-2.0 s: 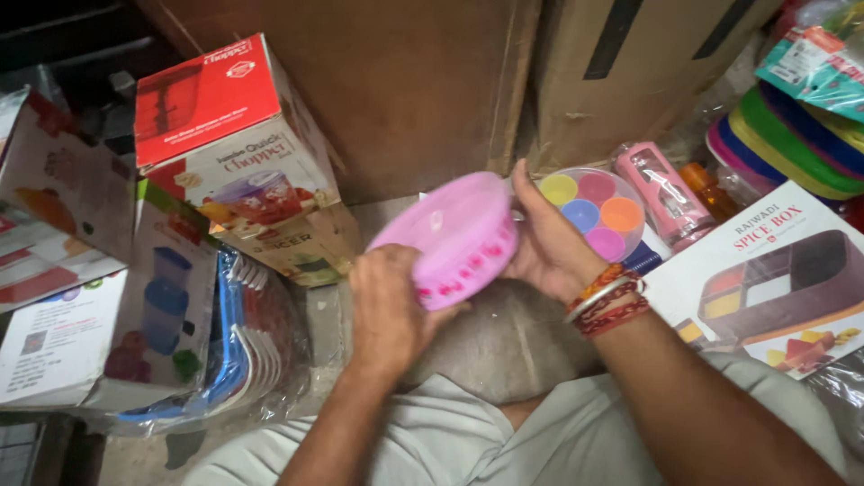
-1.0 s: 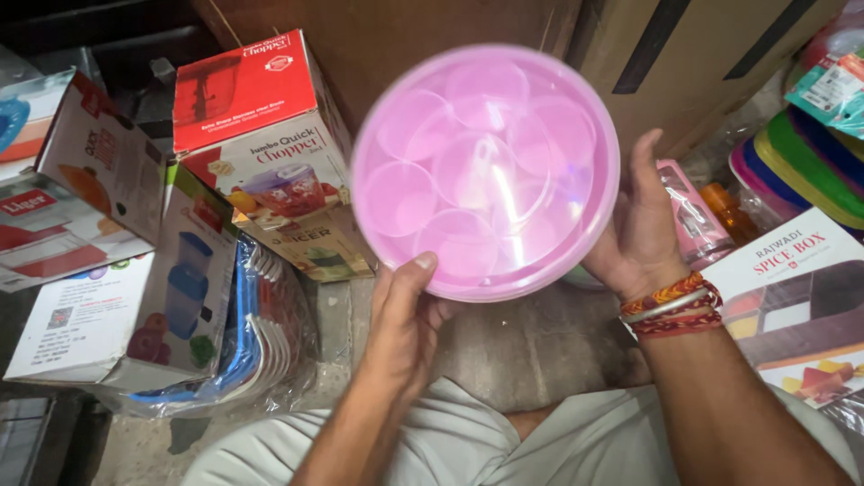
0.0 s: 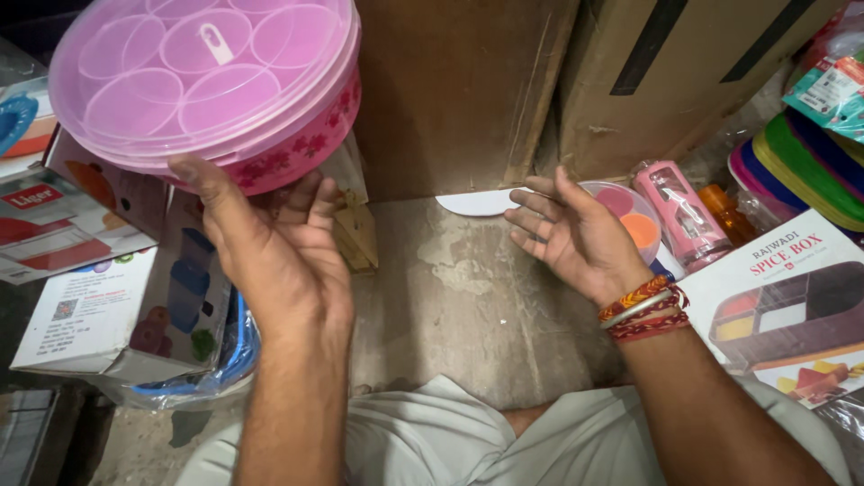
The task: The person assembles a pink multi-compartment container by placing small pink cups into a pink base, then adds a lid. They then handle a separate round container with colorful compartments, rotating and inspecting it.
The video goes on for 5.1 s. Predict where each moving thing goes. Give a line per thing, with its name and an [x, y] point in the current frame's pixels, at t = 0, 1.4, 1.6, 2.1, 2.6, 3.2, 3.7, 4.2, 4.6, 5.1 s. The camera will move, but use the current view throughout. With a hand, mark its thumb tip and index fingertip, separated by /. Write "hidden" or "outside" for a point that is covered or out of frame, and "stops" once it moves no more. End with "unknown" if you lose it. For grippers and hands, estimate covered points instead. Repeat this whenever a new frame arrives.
pink round multi-compartment container: [209, 81] [187, 93] [185, 93] [192, 95] [180, 97] stops
clear round container with colorful cups: [614, 225] [614, 225] [614, 225] [614, 225] [614, 225] [614, 225] [614, 225] [614, 225] [588, 234] [500, 244]
clear round plastic lid: [616, 220] [616, 220] [616, 220] [616, 220] [616, 220] [616, 220] [616, 220] [616, 220] [590, 229] [500, 240]
left hand: [177, 178]/[223, 152] [98, 188]/[161, 132] [113, 193]/[171, 137] [129, 216]/[197, 154] [190, 229]/[226, 191] [272, 206]/[247, 191] [291, 223]/[277, 213] [415, 236]/[417, 234] [430, 271]/[435, 274] [427, 254]/[442, 260]
right hand: [566, 170]/[527, 181] [323, 145]/[330, 99] [322, 187]/[332, 129] [333, 206]/[341, 146] [339, 217]/[348, 150] [337, 236]/[332, 172] [359, 229]/[360, 172] [579, 216]/[610, 194] [595, 236]/[644, 240] [545, 202]/[553, 191]

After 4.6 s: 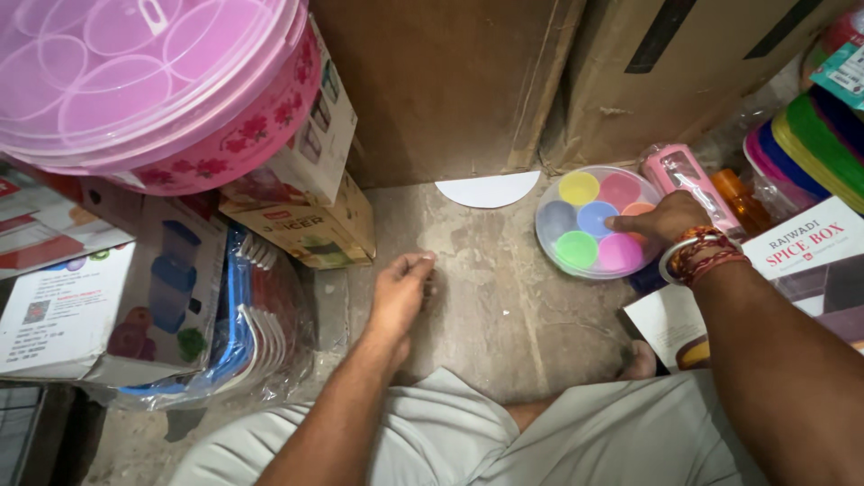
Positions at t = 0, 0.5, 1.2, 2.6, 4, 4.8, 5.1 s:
clear round container with colorful cups: [598, 224] [508, 236] [459, 254] [451, 252] [464, 276] [418, 244] [439, 248]
clear round plastic lid: [599, 219] [508, 232] [459, 250] [451, 248] [464, 268] [418, 239] [438, 238]
left hand: [430, 260]/[435, 263] [427, 243]/[442, 248] [389, 224]/[420, 222] [379, 228]/[406, 229] [400, 229]/[424, 229] [364, 229]/[374, 220] [378, 231]/[399, 227]
right hand: [600, 223]/[650, 227] [550, 189]/[558, 176] [437, 364]/[433, 276] [420, 319]/[410, 260] [421, 278]/[412, 232] [438, 315]/[421, 278] [522, 229]/[515, 206]

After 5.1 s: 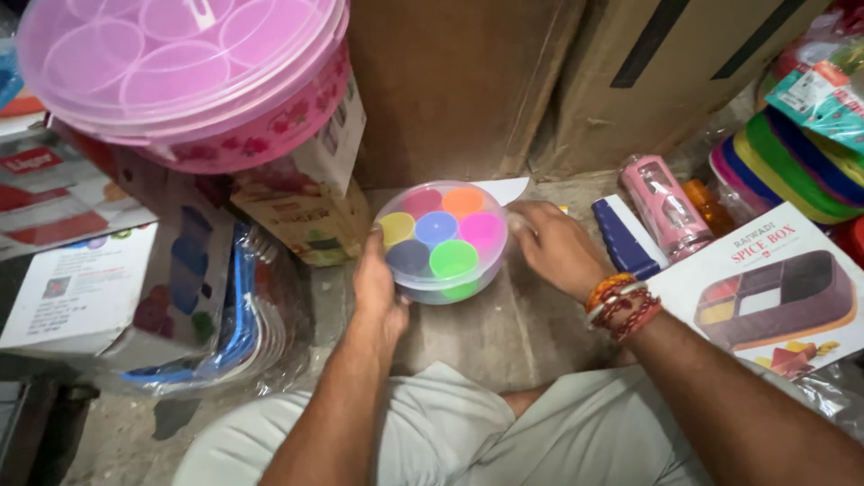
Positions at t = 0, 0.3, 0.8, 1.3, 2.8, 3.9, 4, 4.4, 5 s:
clear round container with colorful cups: [440, 242] [462, 252] [460, 236] [466, 235] [457, 235] [455, 229] [463, 235] [472, 240] [463, 235]
clear round plastic lid: [439, 232] [460, 237] [453, 227] [457, 222] [450, 218] [450, 206] [459, 208] [467, 224] [458, 217]
left hand: [375, 229]/[394, 227] [390, 229]/[411, 235] [457, 279]/[425, 229] [454, 278]/[437, 240] [441, 267]/[412, 239] [437, 270]/[412, 232] [444, 276]/[420, 232] [445, 278]/[428, 237] [443, 277]/[424, 240]
right hand: [513, 229]/[506, 208] [504, 220]/[490, 209] [452, 274]/[474, 225] [474, 247]/[481, 203] [455, 290]/[430, 239] [474, 259]/[510, 173] [483, 258]/[517, 175] [463, 286]/[439, 236] [477, 262]/[513, 179]

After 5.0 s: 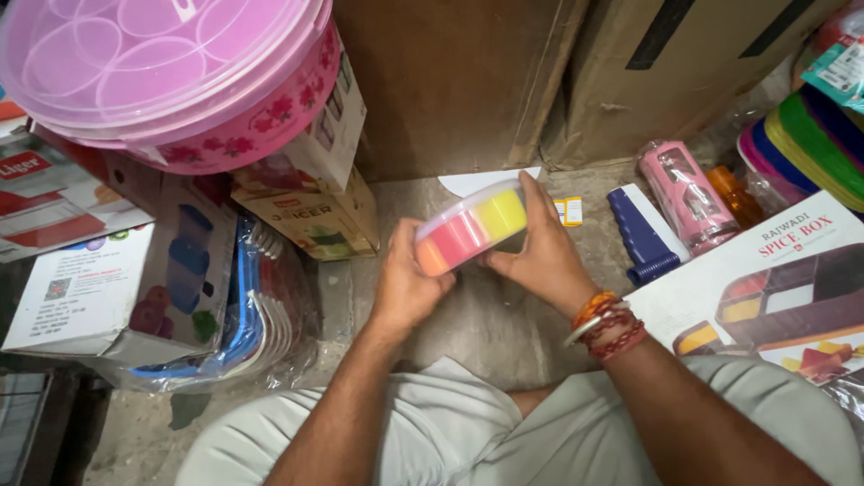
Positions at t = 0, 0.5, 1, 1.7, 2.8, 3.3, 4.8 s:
clear round container with colorful cups: [471, 228] [474, 226] [471, 223] [480, 240] [489, 259] [448, 246] [475, 242]
clear round plastic lid: [466, 211] [469, 206] [463, 196] [477, 223] [489, 253] [449, 231] [470, 239]
left hand: [451, 271]/[431, 234] [456, 267]/[427, 234] [456, 269]/[428, 230] [453, 280]/[425, 228] [424, 228]/[439, 212] [370, 220]/[414, 225] [392, 218]/[429, 213]
right hand: [485, 257]/[523, 170] [454, 294]/[447, 234] [492, 243]/[534, 169] [471, 273]/[449, 219] [452, 280]/[469, 209] [494, 295]/[474, 226] [495, 196]/[520, 157]

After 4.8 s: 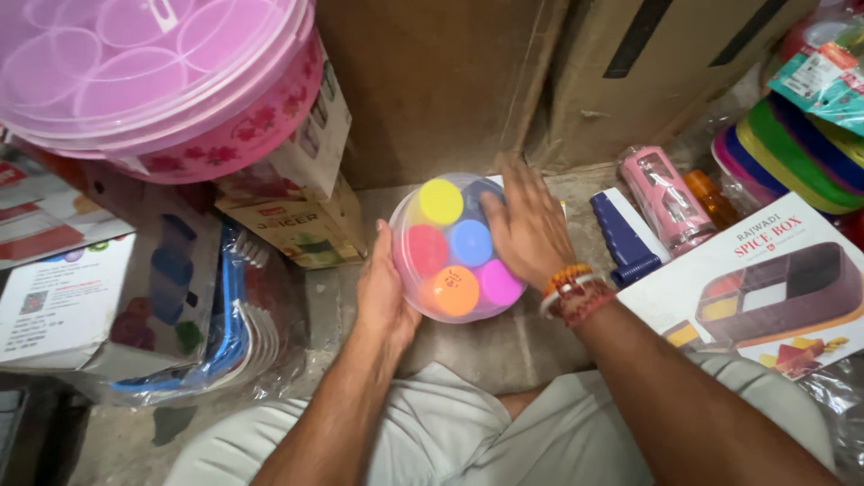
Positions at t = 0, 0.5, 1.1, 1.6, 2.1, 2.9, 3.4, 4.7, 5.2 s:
clear round container with colorful cups: [462, 247] [462, 252] [448, 246] [454, 255] [444, 237] [466, 259] [462, 265] [473, 295] [473, 295]
clear round plastic lid: [456, 244] [461, 246] [448, 242] [450, 249] [432, 229] [465, 255] [460, 261] [473, 292] [473, 293]
left hand: [378, 224]/[416, 219] [382, 243]/[416, 232] [377, 225]/[406, 224] [390, 225]/[418, 231] [393, 224]/[408, 221] [411, 268]/[407, 257] [413, 277]/[402, 256] [452, 267]/[448, 237] [419, 239]/[445, 234]
right hand: [481, 202]/[504, 163] [379, 251]/[391, 218] [463, 190]/[473, 174] [472, 190]/[478, 184] [493, 207]/[490, 223] [495, 231]/[497, 222] [508, 249]/[512, 238] [482, 256]/[470, 227] [477, 250]/[467, 231]

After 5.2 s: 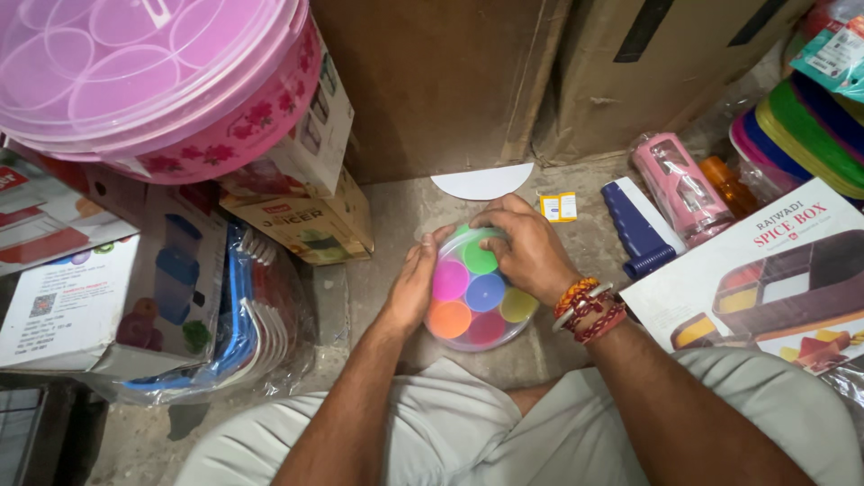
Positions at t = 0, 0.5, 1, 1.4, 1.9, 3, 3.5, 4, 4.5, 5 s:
clear round container with colorful cups: [481, 290] [468, 277] [442, 263] [456, 248] stops
clear round plastic lid: [482, 288] [471, 284] [499, 260] [479, 211] [450, 232] [481, 257] [467, 256] [445, 223] [445, 266] [453, 223]
left hand: [426, 234]/[453, 228] [421, 239]/[428, 227] [394, 249]/[380, 252] [410, 251]/[401, 252] [372, 219]/[436, 223] [418, 226]/[451, 223] [440, 242]/[449, 228] [399, 221]/[413, 206] [446, 245]/[444, 234] [411, 217]/[422, 204]
right hand: [485, 244]/[475, 225] [475, 242]/[462, 224] [518, 230]/[509, 207] [519, 224]/[520, 202] [411, 343]/[407, 269] [459, 247]/[468, 200] [518, 206]/[514, 195] [512, 229]/[510, 211] [501, 238]/[500, 211] [518, 223]/[523, 204]

